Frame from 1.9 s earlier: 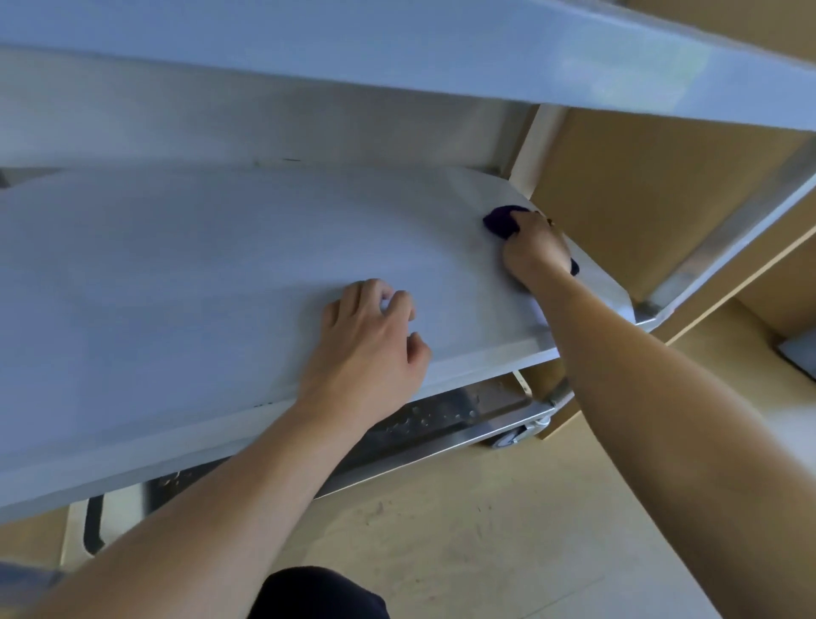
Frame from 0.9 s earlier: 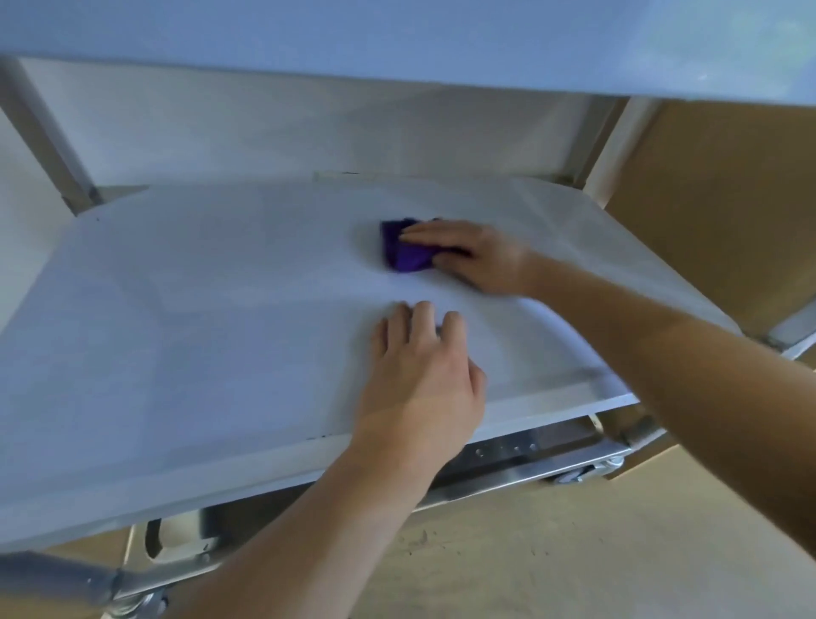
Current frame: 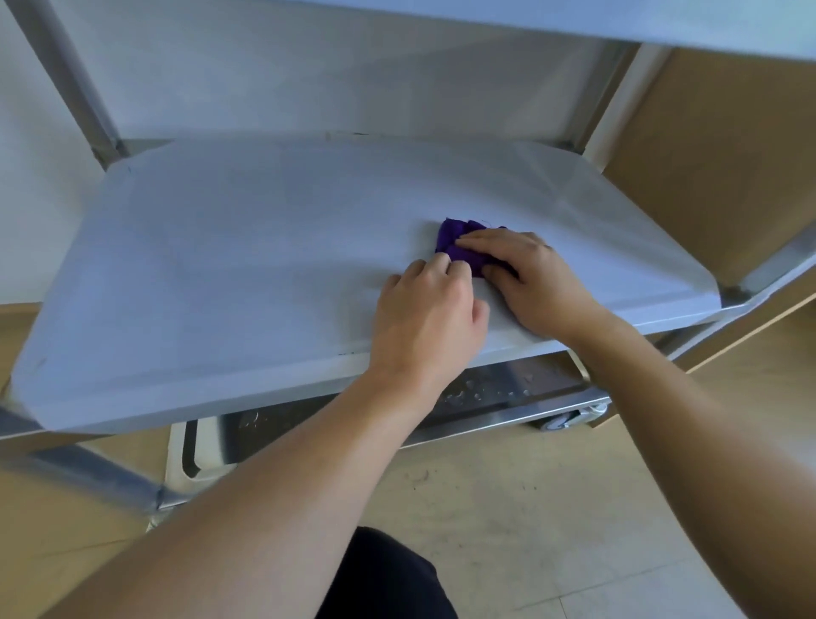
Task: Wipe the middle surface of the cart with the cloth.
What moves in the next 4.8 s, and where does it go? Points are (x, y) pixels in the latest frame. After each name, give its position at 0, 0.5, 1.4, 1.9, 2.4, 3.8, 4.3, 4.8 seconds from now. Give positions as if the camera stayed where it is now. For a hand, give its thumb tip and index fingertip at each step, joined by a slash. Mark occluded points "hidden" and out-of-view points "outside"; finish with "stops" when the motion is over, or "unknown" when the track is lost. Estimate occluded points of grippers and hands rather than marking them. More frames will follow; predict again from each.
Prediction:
purple cloth: (469, 245) (366, 289) (229, 489) (220, 503) (222, 486) (240, 515) (228, 496) (223, 490)
left hand: (456, 299)/(452, 306) (318, 354)/(319, 350) (207, 482)/(203, 465) (203, 489)/(190, 481) (218, 509)/(204, 458) (222, 537)/(214, 464) (204, 503)/(195, 468) (181, 496)/(173, 473)
right hand: (493, 269)/(462, 245) (406, 314)/(370, 274) (213, 491)/(214, 447) (207, 501)/(209, 433) (225, 481)/(220, 441) (241, 490)/(247, 465) (232, 486)/(266, 459) (271, 475)/(252, 469)

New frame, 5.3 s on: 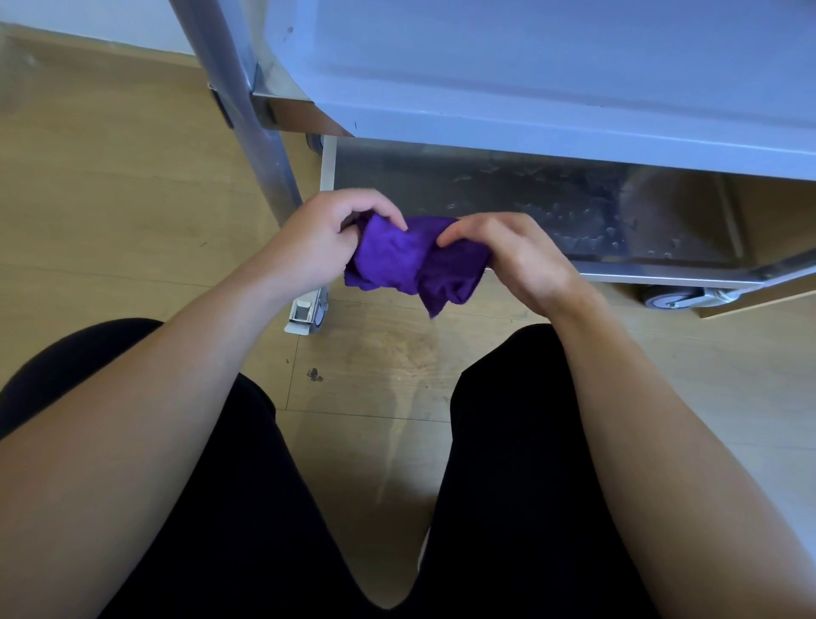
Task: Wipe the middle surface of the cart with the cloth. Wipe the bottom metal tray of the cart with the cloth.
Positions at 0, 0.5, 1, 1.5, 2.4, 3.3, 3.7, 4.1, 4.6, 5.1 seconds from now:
purple cloth: (416, 259) (425, 243) (390, 213) (368, 208) (386, 194) (403, 174) (385, 172) (402, 158) (347, 204) (397, 183)
left hand: (347, 231)/(401, 227) (354, 248)/(392, 216) (341, 280)/(351, 259) (339, 283)/(349, 234) (333, 290)/(348, 233) (360, 262)/(357, 234) (355, 251)/(363, 238) (360, 243)/(350, 239) (343, 241)/(336, 252) (341, 248)/(346, 250)
right hand: (453, 242)/(441, 248) (435, 230)/(443, 214) (373, 244)/(386, 231) (372, 233)/(352, 204) (383, 210)/(378, 178) (411, 185)/(405, 156) (389, 193)/(378, 162) (411, 182)/(403, 154) (370, 236)/(348, 211) (420, 209)/(404, 182)

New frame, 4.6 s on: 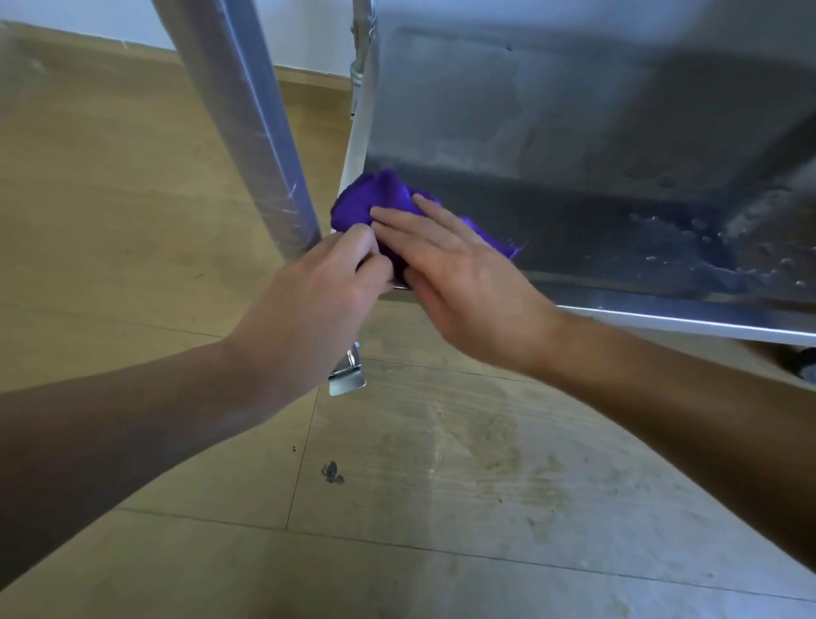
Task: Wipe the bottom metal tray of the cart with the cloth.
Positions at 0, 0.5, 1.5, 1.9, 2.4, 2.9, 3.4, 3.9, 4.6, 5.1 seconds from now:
purple cloth: (389, 214) (467, 186) (655, 203) (613, 195) (688, 175) (637, 144) (590, 130) (561, 159) outside outside
left hand: (380, 271)/(368, 288) (376, 283)/(384, 286) (585, 285)/(570, 284) (582, 288)/(567, 290) (535, 255)/(526, 248) (488, 250)/(484, 228) (489, 252)/(485, 230) (603, 272)/(585, 256) (726, 300)/(718, 280) (726, 302)/(718, 279)
right hand: (423, 265)/(390, 226) (501, 227)/(476, 186) (691, 255)/(671, 213) (623, 250)/(607, 201) (662, 192)/(664, 153) (641, 168)/(644, 126) (607, 157)/(599, 116) (590, 198)/(562, 158) outside outside

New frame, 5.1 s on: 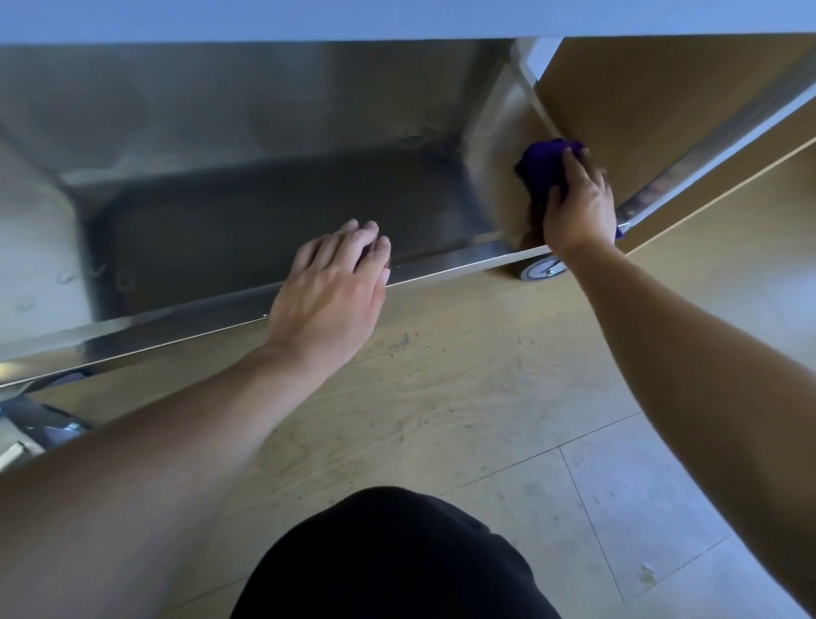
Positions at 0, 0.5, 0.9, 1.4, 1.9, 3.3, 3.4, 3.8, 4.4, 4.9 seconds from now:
purple cloth: (555, 176) (511, 172) (425, 180) (509, 139) (504, 129) (392, 92) (468, 89) (340, 85) (331, 116) (312, 123)
left hand: (374, 266)/(375, 243) (375, 266)/(376, 243) (374, 268)/(373, 244) (376, 269)/(378, 243) (378, 271)/(379, 243) (387, 244)/(394, 242) (390, 243)/(395, 239) (393, 246)/(400, 241) (392, 248)/(398, 246) (203, 274)/(219, 248)
right hand: (563, 191)/(571, 153) (526, 191)/(519, 155) (439, 212)/(425, 174) (489, 152)/(501, 119) (509, 148)/(511, 109) (412, 110)/(395, 72) (480, 105)/(472, 68) (354, 109)/(339, 81) (362, 145)/(336, 112) (346, 146)/(317, 112)

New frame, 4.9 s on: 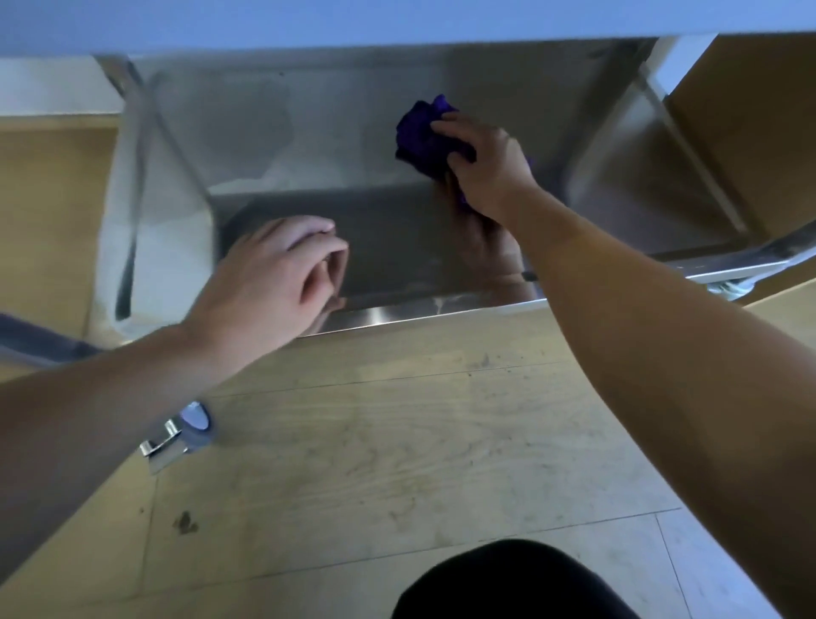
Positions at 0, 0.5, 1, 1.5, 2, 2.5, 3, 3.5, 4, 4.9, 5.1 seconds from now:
purple cloth: (431, 137) (395, 130) (305, 156) (492, 191) (584, 195) (515, 226) (484, 221) (230, 245) (188, 195) (383, 190) (372, 204)
left hand: (319, 267)/(335, 245) (279, 271)/(301, 255) (282, 272)/(303, 261) (427, 314)/(443, 297) (441, 308)/(454, 292) (454, 318)/(465, 300) (276, 330)/(289, 328) (172, 331)/(190, 326) (165, 334)/(182, 324) (242, 319)/(259, 309) (324, 316)/(332, 306)
right hand: (460, 159)/(437, 126) (418, 158)/(403, 122) (338, 182)/(310, 146) (522, 230)/(505, 191) (609, 235)/(594, 199) (534, 273)/(518, 228) (493, 262)/(482, 219) (271, 291)/(240, 242) (221, 229)/(186, 182) (410, 227)/(391, 184) (397, 255)/(375, 213)

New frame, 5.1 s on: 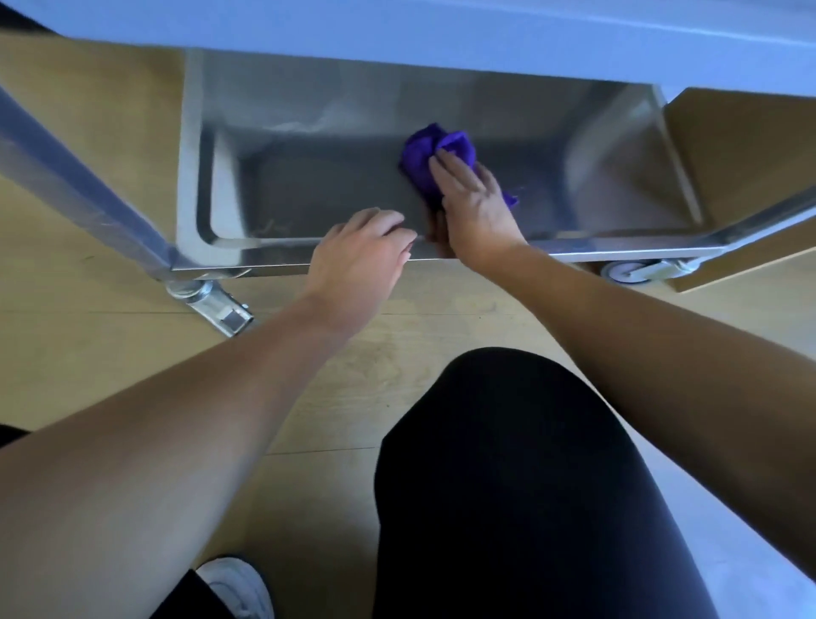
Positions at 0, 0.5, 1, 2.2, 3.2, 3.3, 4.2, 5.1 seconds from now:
purple cloth: (437, 161) (544, 164) (669, 187) (484, 156) (362, 265) (366, 259) (342, 331) (307, 327)
left hand: (402, 247)/(405, 241) (435, 245)/(437, 245) (464, 249)/(482, 234) (443, 253)/(459, 249) (343, 256)/(339, 240) (342, 250)/(337, 234) (334, 294)/(325, 194) (317, 317)/(295, 261)
right hand: (453, 206)/(437, 168) (534, 199)/(537, 151) (661, 213)/(676, 177) (489, 186)/(504, 136) (344, 282)/(387, 219) (339, 287)/(397, 182) (372, 289)/(355, 271) (336, 315)/(348, 320)

